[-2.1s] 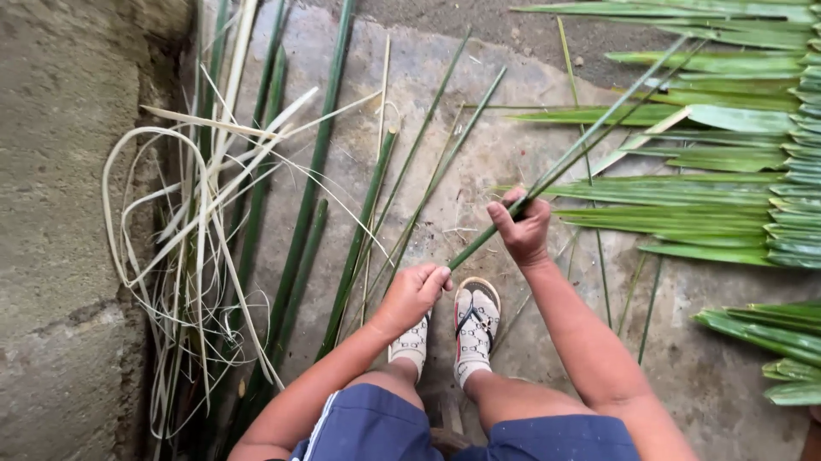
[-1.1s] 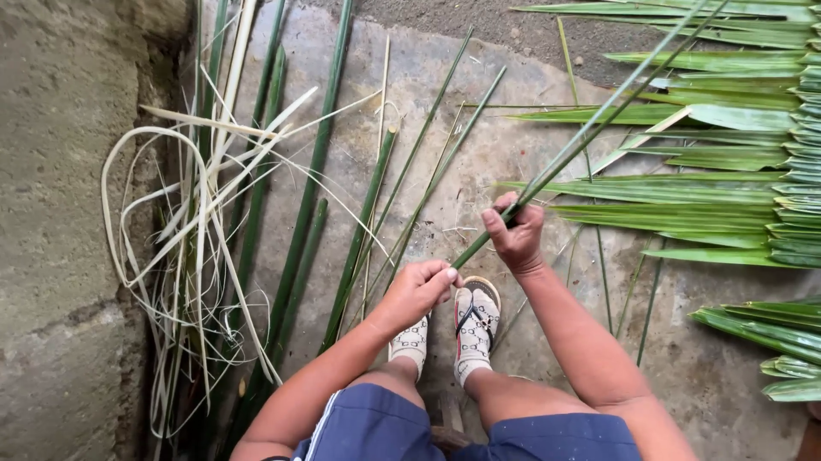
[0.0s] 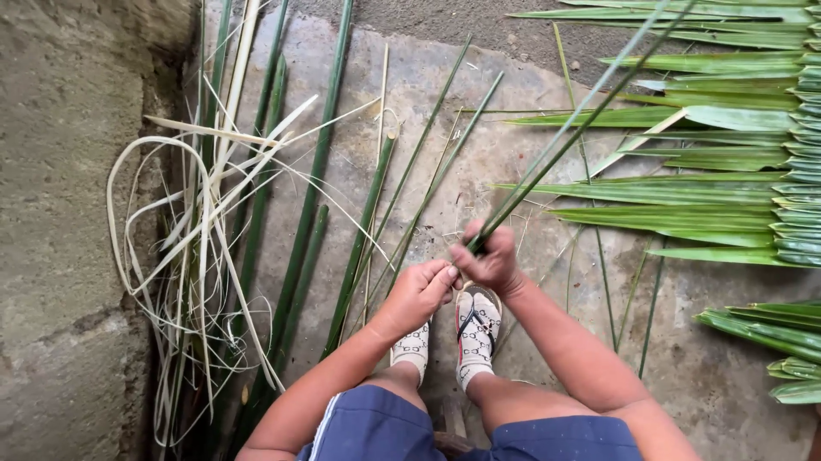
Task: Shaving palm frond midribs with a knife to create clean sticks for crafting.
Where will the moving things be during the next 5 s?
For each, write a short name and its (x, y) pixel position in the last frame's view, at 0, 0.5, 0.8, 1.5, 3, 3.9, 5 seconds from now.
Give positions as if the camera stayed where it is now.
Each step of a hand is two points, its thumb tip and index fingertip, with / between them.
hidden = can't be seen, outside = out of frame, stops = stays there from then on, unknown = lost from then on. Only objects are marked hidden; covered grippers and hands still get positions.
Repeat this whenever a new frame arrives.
small knife with brown handle: (476, 242) (497, 230) (495, 234) (527, 227) (493, 250) (552, 218) (508, 268)
long palm midrib: (564, 138) (580, 141) (575, 140) (609, 145) (594, 140) (645, 146) (658, 136)
left hand: (452, 269)/(458, 289) (452, 275)/(460, 294) (457, 283)/(462, 294) (461, 289)/(467, 303) (468, 281)/(470, 293) (462, 286)/(465, 313) (483, 285)/(490, 306)
right hand: (457, 239)/(467, 245) (472, 229)/(480, 234) (475, 230)/(475, 245) (499, 221)/(499, 238) (471, 245)/(479, 257) (534, 212)/(533, 224) (478, 271)/(496, 276)

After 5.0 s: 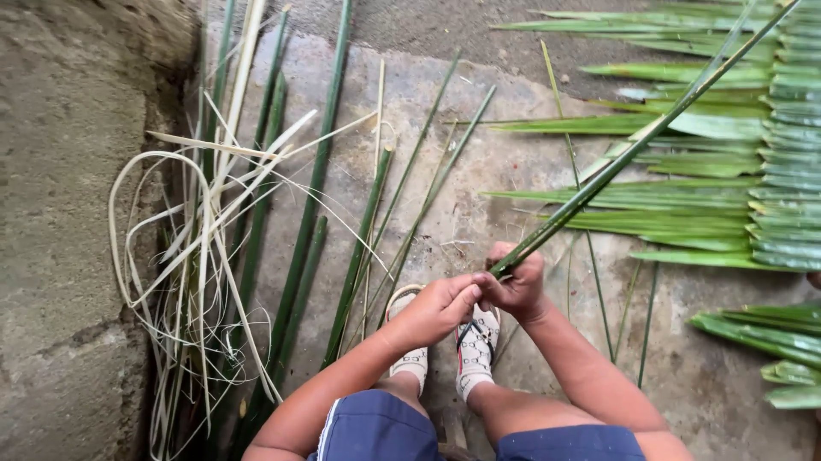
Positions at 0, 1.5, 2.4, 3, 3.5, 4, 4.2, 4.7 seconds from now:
small knife with brown handle: (503, 271) (602, 242) (524, 261) (495, 270) (492, 271) (487, 297) (509, 290) (554, 256)
long palm midrib: (641, 141) (660, 211) (681, 168) (674, 163) (660, 152) (642, 147) (631, 156) (648, 156)
left hand: (478, 288)/(487, 309) (476, 315)/(469, 332) (471, 302)/(466, 326) (463, 295)/(462, 318) (443, 295)/(445, 297) (434, 292)/(432, 303) (431, 306)/(425, 306) (422, 333)/(413, 335)
right hand: (473, 274)/(492, 279) (582, 247)/(583, 245) (504, 271)/(504, 282) (492, 267)/(488, 305) (486, 273)/(500, 307) (472, 313)/(489, 310) (495, 303)/(513, 304) (554, 217)/(562, 229)

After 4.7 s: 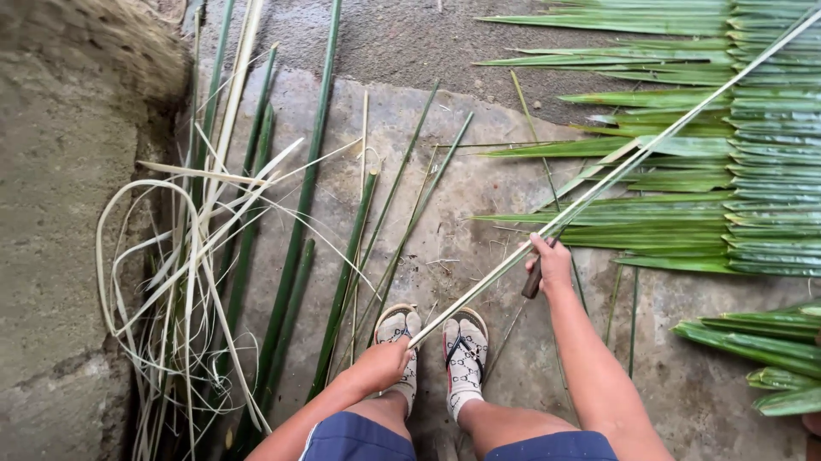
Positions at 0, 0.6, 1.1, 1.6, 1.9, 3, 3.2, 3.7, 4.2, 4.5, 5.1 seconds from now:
small knife with brown handle: (536, 271) (437, 220) (397, 222) (480, 256) (497, 278) (483, 260) (478, 237) (460, 235) (447, 259) (446, 309) (483, 290)
long palm midrib: (616, 174) (405, 172) (370, 174) (374, 146) (384, 151) (453, 206) (454, 211) (456, 211) (448, 214) (440, 211) (391, 161)
thin dark green midrib strip: hidden (410, 184) (366, 258) (355, 207) stops
short pale shaving: hidden hidden hidden hidden hidden hidden hidden hidden (456, 245) (451, 264) (476, 309)
left hand: (410, 351)/(402, 354) (402, 361)/(391, 364) (442, 381)/(426, 371) (417, 261)/(422, 249) (432, 243)/(428, 225) (450, 137)/(462, 168) (449, 132)/(458, 168) (454, 126)/(461, 163) (446, 117)/(453, 158) (435, 95)/(443, 136) (376, 51)/(380, 77)
right hand: (534, 234)/(542, 245) (410, 209)/(417, 207) (386, 230)/(392, 230) (464, 257)/(470, 251) (473, 276)/(478, 265) (498, 250)/(468, 268) (485, 241)/(467, 260) (466, 238)/(475, 251) (454, 264)/(466, 274) (439, 308)/(456, 307) (462, 384)/(473, 367)

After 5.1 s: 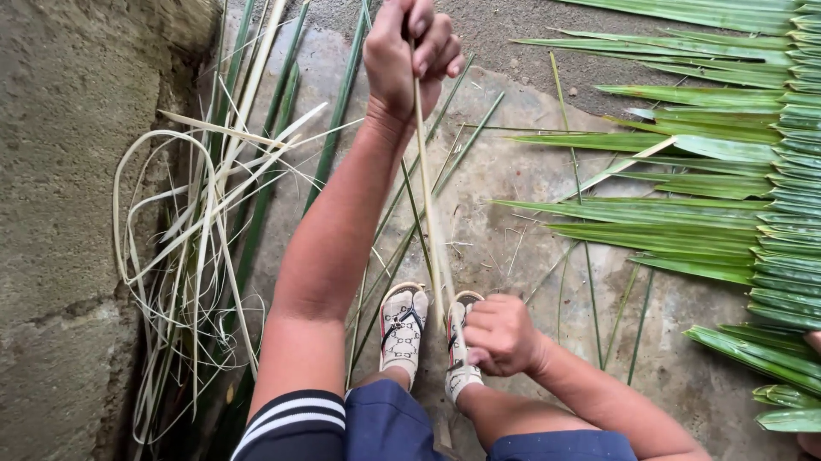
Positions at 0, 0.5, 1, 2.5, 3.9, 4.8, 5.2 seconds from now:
small knife with brown handle: (496, 274) (514, 267) (493, 226) (490, 295) (538, 325) (546, 283) (563, 258)
long palm midrib: (419, 128) (426, 143) (448, 152) (504, 166) (645, 144) (614, 156) (617, 161)
short pale shaving: (486, 294) (495, 320) (502, 252) stops
left hand: (417, 4)/(419, 34) (423, 7)/(429, 50) (456, 18)/(461, 72) (534, 89)/(555, 125) (472, 307)/(474, 300) (459, 298)/(468, 301) (446, 309)/(455, 308)
right hand: (469, 365)/(480, 350) (484, 286)/(511, 270) (497, 240)/(506, 249) (459, 282)/(466, 276) (542, 282)/(522, 290) (525, 244)/(524, 247) (548, 219)/(545, 222)

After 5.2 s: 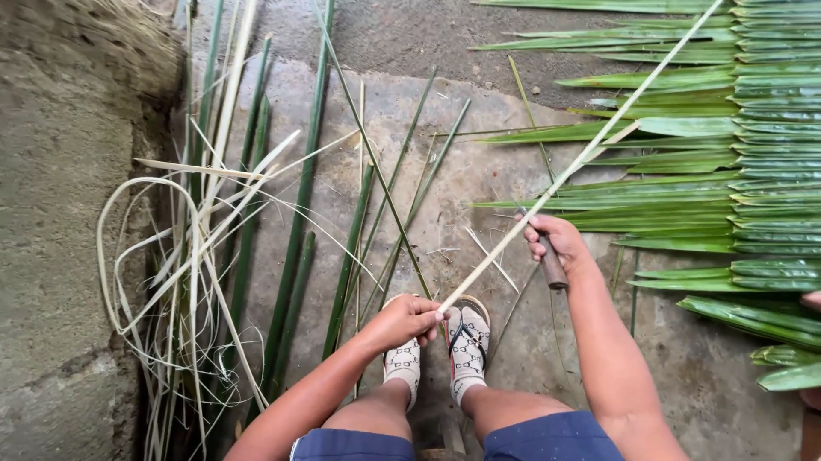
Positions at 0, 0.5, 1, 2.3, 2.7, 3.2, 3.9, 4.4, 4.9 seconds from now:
small knife with brown handle: (548, 255) (552, 233) (569, 221) (480, 271) (519, 243) (560, 205) (483, 259) (468, 271) (536, 206)
long palm midrib: (584, 156) (568, 158) (558, 180) (515, 156) (516, 185) (515, 208) (487, 166) (475, 157) (486, 205)
long curly pale shaving: hidden hidden (476, 243) (429, 249) (406, 288) (340, 206) (335, 184) (335, 179) (336, 159)
left hand: (439, 319)/(449, 317) (395, 336)/(405, 344) (345, 389)/(359, 391) (409, 298)/(413, 312) (371, 343)/(372, 359) (317, 430)/(311, 439) (363, 388)/(374, 374) (405, 299)/(418, 303) (379, 355)/(387, 357)
right hand: (528, 219)/(526, 221) (533, 198)/(520, 197) (553, 187)/(539, 184) (469, 231)/(464, 236) (509, 201)/(499, 200) (551, 170)/(540, 170) (464, 220)/(456, 221) (442, 238)/(439, 240) (521, 169)/(507, 167)

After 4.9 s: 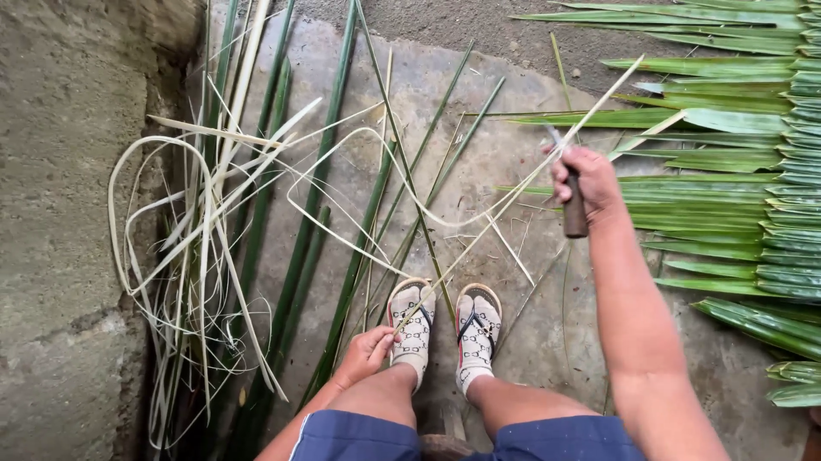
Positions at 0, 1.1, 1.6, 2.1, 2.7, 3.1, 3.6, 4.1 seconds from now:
small knife with brown handle: (572, 197) (676, 155) (568, 243) (510, 270) (501, 281) (537, 290) (539, 275) (532, 281)
long palm midrib: (520, 192) (481, 208) stops
long curly pale shaving: (359, 131) (418, 114) (417, 122) (406, 112) (368, 62) (76, 72) (229, 61) (229, 61)
left hand: (390, 337)/(399, 339) (357, 344)/(364, 341) (349, 178)/(334, 148) (423, 187)/(441, 203) (358, 163)/(349, 175) (151, 134)/(183, 140) (324, 213)/(319, 195) (447, 288)/(452, 283)
right hand: (559, 155)/(544, 152) (671, 93)/(672, 106) (547, 214)/(536, 209) (499, 237)/(492, 224) (493, 280)/(488, 259) (530, 281)/(527, 274) (524, 278)/(539, 272) (523, 285)/(535, 277)

